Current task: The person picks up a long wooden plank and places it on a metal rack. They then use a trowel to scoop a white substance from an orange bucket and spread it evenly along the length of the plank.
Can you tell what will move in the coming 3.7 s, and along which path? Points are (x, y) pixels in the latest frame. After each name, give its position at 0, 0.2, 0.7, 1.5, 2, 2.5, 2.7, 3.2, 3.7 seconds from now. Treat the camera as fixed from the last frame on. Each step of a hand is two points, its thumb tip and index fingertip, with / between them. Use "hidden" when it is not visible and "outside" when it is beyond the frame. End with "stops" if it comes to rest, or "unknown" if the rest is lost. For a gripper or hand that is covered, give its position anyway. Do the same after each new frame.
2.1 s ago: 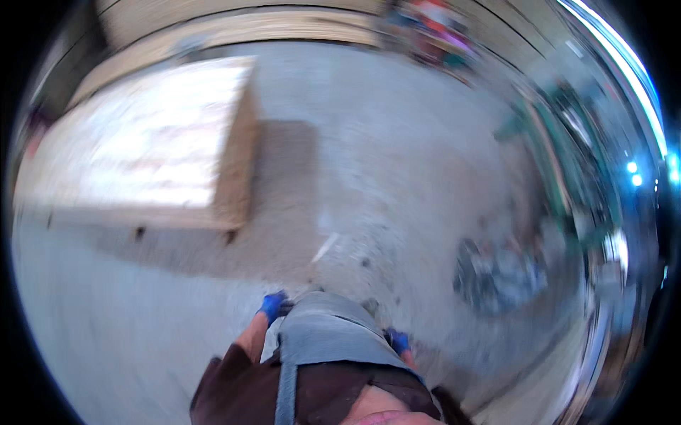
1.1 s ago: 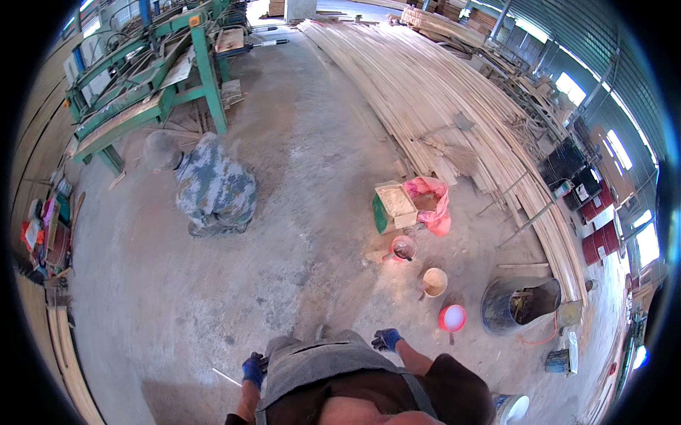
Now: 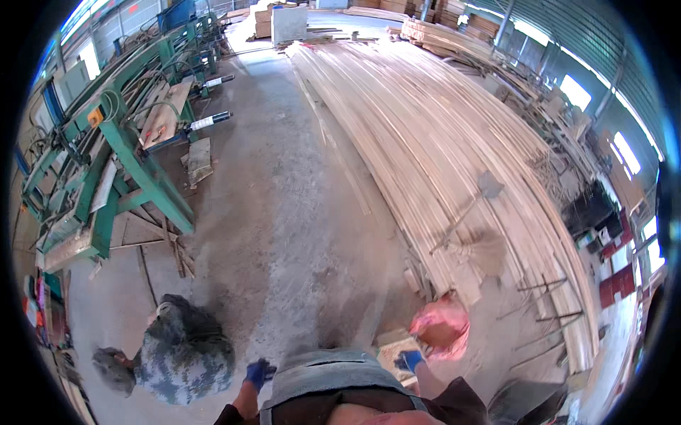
left hand: (262, 357)/(269, 361) (276, 359)/(274, 361) (263, 170)/(267, 175) (250, 132)/(253, 134) (245, 101)/(249, 104) (241, 83)/(244, 85) (239, 59)/(241, 60) (248, 67)/(250, 68) (244, 41)/(245, 43)
right hand: (400, 350)/(395, 354) (387, 276)/(381, 280) (360, 239)/(358, 244) (322, 128)/(322, 133) (303, 91)/(301, 93) (288, 80)/(289, 83) (285, 77)/(285, 79) (283, 53)/(283, 55) (276, 54)/(276, 56)

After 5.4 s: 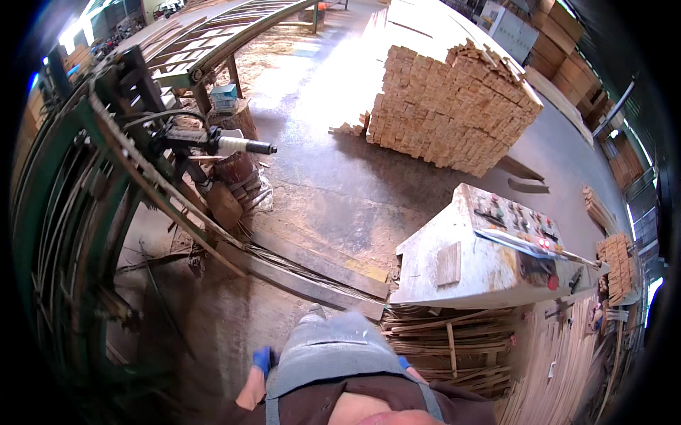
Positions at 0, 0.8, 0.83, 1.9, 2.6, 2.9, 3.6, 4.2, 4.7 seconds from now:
long wooden plank: hidden hidden hidden (358, 105) (360, 94) (362, 77) (331, 36) (315, 35) (325, 20)
long wooden plank: hidden hidden hidden (355, 104) (358, 93) (360, 77) (328, 37) (312, 36) (323, 21)
left hand: (268, 342)/(272, 346) (298, 141)/(301, 147) (298, 138)/(301, 144) (318, 100)/(316, 99) (322, 96)/(320, 98) (328, 98)/(323, 102) (318, 47)/(323, 55) (279, 53)/(279, 62) (315, 29)/(315, 33)
right hand: (383, 361)/(382, 361) (387, 165)/(385, 170) (385, 163)/(384, 167) (351, 123)/(359, 134) (357, 133)/(350, 135) (360, 117)/(353, 120) (344, 80)/(337, 84) (316, 42)/(313, 48) (301, 40)/(297, 45)

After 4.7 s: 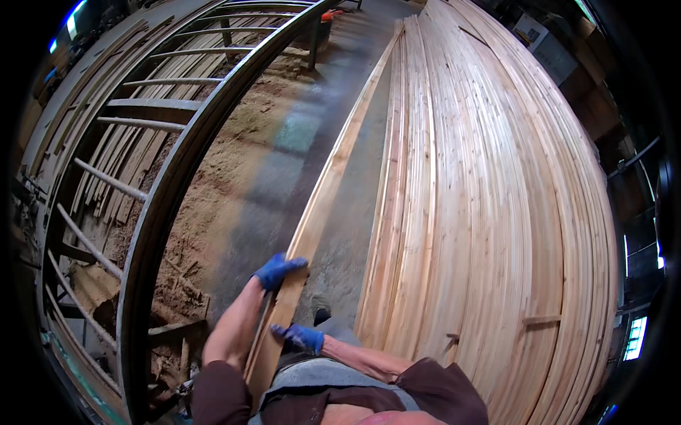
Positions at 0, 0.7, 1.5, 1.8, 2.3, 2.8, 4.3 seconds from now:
long wooden plank: (334, 175) (317, 127) (332, 101) (330, 94) (317, 68) (256, 42) (200, 142)
long wooden plank: (326, 175) (311, 124) (327, 99) (325, 93) (312, 67) (251, 41) (200, 149)
left hand: (304, 262)/(305, 267) (215, 325)/(200, 321) (217, 317)/(203, 316) (218, 323)/(206, 322) (218, 335)/(207, 334) (154, 281)/(141, 273) (180, 183)/(164, 182)
right hand: (272, 328)/(265, 330) (325, 139)/(310, 148) (342, 142)/(323, 153) (334, 153)/(310, 166) (318, 116)/(294, 127) (251, 66)/(236, 75) (194, 110)/(187, 109)

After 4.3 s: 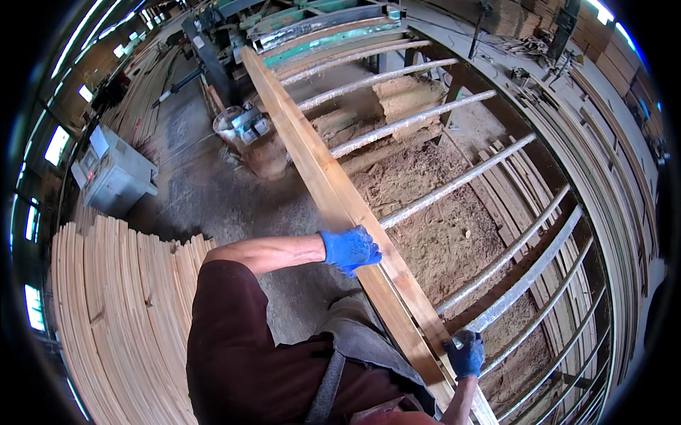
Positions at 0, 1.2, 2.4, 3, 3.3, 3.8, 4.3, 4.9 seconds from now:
long wooden plank: (399, 324) (428, 319) (513, 406) stops
long wooden plank: (426, 313) (465, 305) (553, 375) (512, 414) (504, 414) outside (446, 377) (438, 326)
left hand: (352, 275)/(373, 257) (379, 257)/(394, 238) (455, 222)/(497, 204) (396, 249)/(398, 234) (374, 236)/(391, 224) (352, 246)/(365, 237) (377, 275)/(382, 262) (400, 291)/(423, 271)
right hand: (448, 343)/(463, 334) (470, 329)/(481, 329) (523, 334)/(529, 335) (515, 423)/(513, 409) outside/(507, 412) outside/(469, 420) outside (466, 378)/(480, 372)

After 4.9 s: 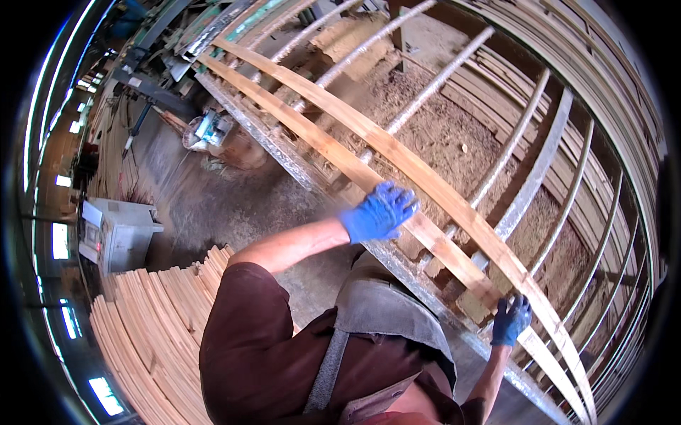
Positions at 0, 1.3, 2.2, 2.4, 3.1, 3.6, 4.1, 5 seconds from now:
long wooden plank: (468, 218) (477, 255) (515, 352) (544, 392) (568, 414) (581, 419) (578, 402) (514, 230)
long wooden plank: (452, 255) (434, 298) (515, 368) (540, 405) (565, 424) hidden (576, 414) (509, 235)
small orange bucket: hidden hidden hidden (564, 419) (564, 419) (564, 419) (564, 419) (573, 403)
left hand: (398, 231)/(414, 202) (391, 264)/(401, 232) (407, 268)/(411, 244) (477, 342)/(497, 322) (542, 396)/(553, 383) (561, 409)/(571, 398) (573, 401)/(569, 398) outside
right hand: (502, 303)/(514, 293) (503, 288)/(515, 285) (505, 348)/(510, 342) (482, 401)/(484, 396) (513, 421)/(510, 418) outside outside (560, 413)/(564, 409)

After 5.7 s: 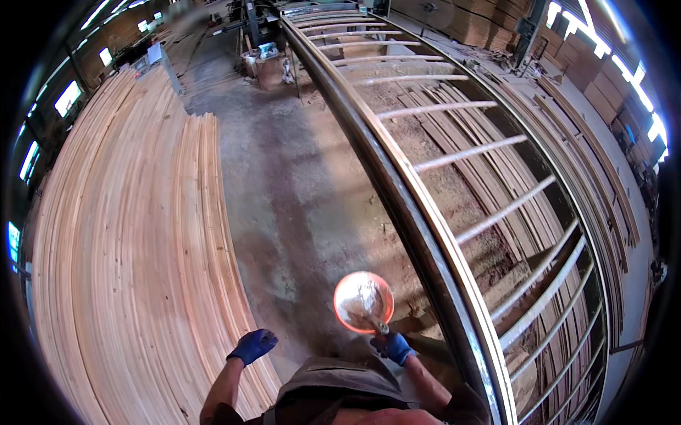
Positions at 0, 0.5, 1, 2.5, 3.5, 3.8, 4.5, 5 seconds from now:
small orange bucket: (363, 302) (328, 109) (350, 50) stops
metal trowel: (369, 317) (336, 122) (349, 53) (353, 44) (325, 27) (300, 23) (290, 23) (285, 23)
left hand: (276, 339)/(271, 336) (231, 274)/(239, 281) (224, 173)/(231, 172) (263, 91)/(263, 96) (271, 47)/(271, 48) (279, 32)/(282, 28) (290, 28)/(295, 26) (290, 28)/(294, 26)
right hand: (374, 343)/(375, 340) (339, 140)/(340, 147) (349, 61)/(351, 65) (353, 41)/(357, 45) (321, 27)/(324, 30) (300, 22)/(302, 25) (283, 25)/(288, 23) (277, 26)/(283, 23)

